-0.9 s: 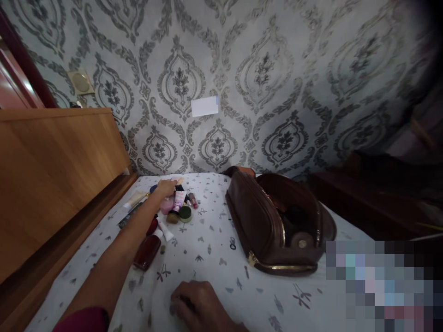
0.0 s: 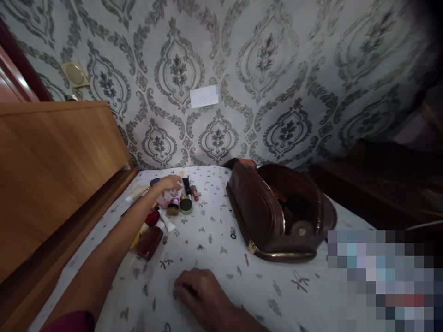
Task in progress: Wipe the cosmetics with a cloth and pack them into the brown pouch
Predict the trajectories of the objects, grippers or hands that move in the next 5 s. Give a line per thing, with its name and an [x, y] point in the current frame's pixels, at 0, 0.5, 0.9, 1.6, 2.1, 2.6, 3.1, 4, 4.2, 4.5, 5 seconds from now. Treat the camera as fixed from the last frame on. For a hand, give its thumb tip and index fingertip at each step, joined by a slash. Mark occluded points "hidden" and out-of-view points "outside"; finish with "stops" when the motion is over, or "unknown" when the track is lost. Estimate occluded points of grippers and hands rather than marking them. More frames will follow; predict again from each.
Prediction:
white wiping cloth: [170, 195] [168, 206] [141, 215] [158, 234] [188, 248] [201, 253] [195, 267] [194, 260] [192, 253] [194, 258] [173, 258]
dark red bottle with white cap: [150, 242] [150, 242] [150, 242] [171, 244] [188, 247] [196, 242] [202, 238] [199, 239] [198, 240] [199, 239] [191, 241]
left hand: [181, 185]/[180, 181] [179, 189]/[180, 190] [152, 193]/[155, 192] [157, 243]/[158, 229] [197, 258]/[194, 236] [212, 278]/[214, 251] [195, 271]/[204, 262] [197, 266]/[193, 252] [189, 262]/[197, 242] [194, 265]/[203, 241] [177, 249]/[182, 245]
right hand: [181, 290]/[171, 294] [180, 290]/[173, 299] [179, 293]/[173, 301] [178, 293]/[175, 303] [200, 242]/[186, 248] [205, 232]/[195, 240] [206, 232]/[199, 238] [204, 234]/[197, 237] [205, 231]/[193, 239] [203, 233]/[193, 244] [200, 240]/[197, 238]

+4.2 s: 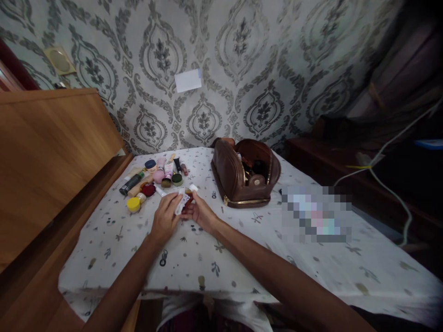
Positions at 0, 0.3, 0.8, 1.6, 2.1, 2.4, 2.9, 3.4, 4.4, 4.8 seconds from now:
white wiping cloth: [181, 203] [183, 205] [168, 207] [178, 208] [167, 204] [186, 209] [177, 206] [176, 210] [254, 194] [255, 209]
dark red bottle with white cap: [188, 200] [188, 199] [182, 200] [184, 210] [181, 211] [182, 209] [185, 205] [186, 206] [262, 155] [263, 160]
left hand: [180, 209]/[185, 195] [183, 211]/[189, 194] [170, 200]/[175, 199] [181, 209]/[185, 199] [168, 200]/[172, 201] [188, 219]/[193, 210] [182, 212]/[181, 197] [180, 205]/[178, 209] [262, 191]/[268, 183] [257, 212]/[264, 189]
right hand: [191, 190]/[183, 197] [190, 191]/[183, 200] [187, 194]/[186, 195] [185, 197]/[188, 201] [188, 195]/[190, 200] [187, 196]/[189, 200] [184, 198]/[187, 201] [183, 198]/[187, 204] [268, 144]/[270, 146] [264, 158]/[263, 162]

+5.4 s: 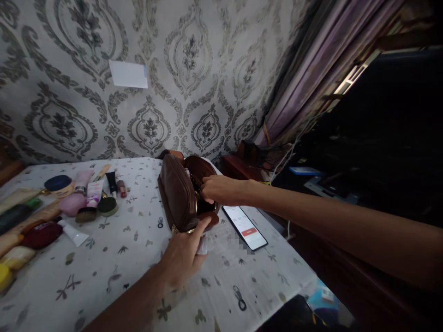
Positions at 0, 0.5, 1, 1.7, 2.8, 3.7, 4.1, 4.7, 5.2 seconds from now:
white wiping cloth: [201, 246] [201, 247] [200, 250] [201, 249] [201, 250] [201, 247] [198, 250] [145, 291] [96, 264]
left hand: [200, 249]/[210, 216] [198, 249]/[209, 217] [195, 247]/[208, 218] [191, 250]/[205, 218] [197, 246]/[206, 218] [197, 247]/[206, 217] [194, 253]/[201, 214] [151, 299]/[161, 267] [85, 265]/[93, 260]
right hand: [212, 197]/[212, 203] [206, 206]/[209, 206] [205, 205]/[209, 205] [210, 189]/[211, 189] [207, 195]/[214, 165] [206, 202]/[215, 190] [206, 200]/[217, 191] [192, 241]/[186, 233] [106, 269]/[88, 269]

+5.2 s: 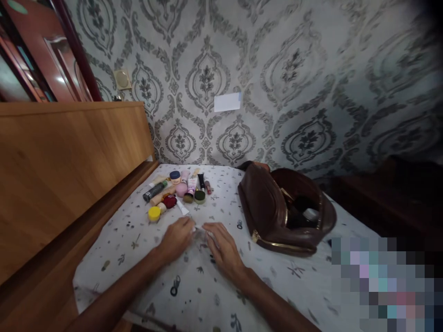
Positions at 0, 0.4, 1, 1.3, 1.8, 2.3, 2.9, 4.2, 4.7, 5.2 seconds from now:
white wiping cloth: [196, 231] [152, 189] [159, 187] [163, 186] [169, 184] hidden hidden [199, 207] [214, 224] [204, 224]
small jar with yellow lid: [154, 214] [154, 214] [154, 214] [154, 214] [154, 214] [157, 213] [209, 230] [214, 227] [216, 230] [206, 234]
small round cream-colored cosmetic: [161, 207] [161, 207] [161, 207] [161, 207] [161, 207] [162, 207] [184, 221] stops
left hand: [191, 229]/[194, 228] [154, 187]/[152, 187] [154, 195]/[149, 195] [151, 188]/[147, 193] [163, 183]/[170, 178] [164, 211]/[159, 205] [210, 215]/[208, 225] [196, 213]/[202, 209] [211, 220]/[216, 224] [204, 217]/[210, 217]
right hand: [208, 234]/[200, 228] [207, 240]/[200, 239] [207, 241]/[201, 241] [209, 243]/[203, 242] [204, 238]/[201, 240] [204, 241]/[200, 244] [205, 237]/[203, 228] [210, 231]/[209, 222] [207, 238]/[209, 225] [201, 245]/[204, 228]

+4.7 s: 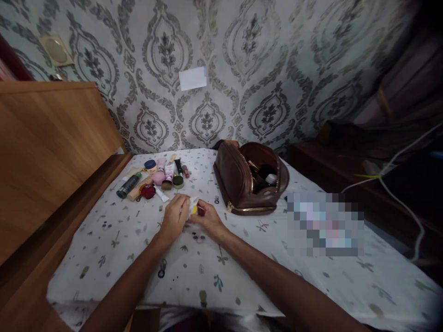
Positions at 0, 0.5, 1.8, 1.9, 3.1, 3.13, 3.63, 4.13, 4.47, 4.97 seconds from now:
white wiping cloth: [192, 204] [182, 206] [184, 204] [183, 203] [180, 217] [180, 217] [180, 216] [186, 214] [186, 224] [176, 218]
small jar with yellow lid: [195, 209] [187, 215] [192, 203] [191, 202] [186, 207] [186, 207] [187, 206] [194, 207] [190, 209] [186, 214]
left hand: [188, 201]/[194, 203] [182, 200]/[187, 199] [188, 202]/[190, 195] [189, 203]/[190, 195] [180, 196]/[180, 207] [179, 195]/[179, 208] [179, 195]/[181, 207] [194, 210]/[192, 201] [188, 208]/[187, 209] [179, 196]/[180, 207]
right hand: [186, 219]/[188, 206] [182, 226]/[183, 210] [192, 206]/[191, 201] [193, 205]/[191, 203] [186, 212]/[187, 212] [185, 214]/[186, 213] [186, 214]/[188, 208] [189, 207]/[191, 204] [191, 204]/[186, 209] [182, 223]/[184, 209]

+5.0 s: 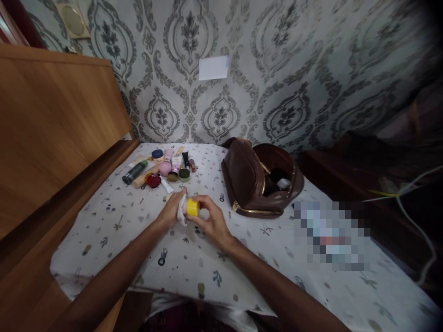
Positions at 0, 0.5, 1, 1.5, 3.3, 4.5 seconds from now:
white wiping cloth: [182, 209] [215, 218] [257, 229] hidden hidden hidden
small jar with yellow lid: [192, 207] [222, 197] [292, 167] [285, 179] hidden hidden
right hand: [188, 216]/[192, 202] [219, 204]/[222, 189] [287, 173]/[292, 156] [286, 186]/[278, 172] unknown

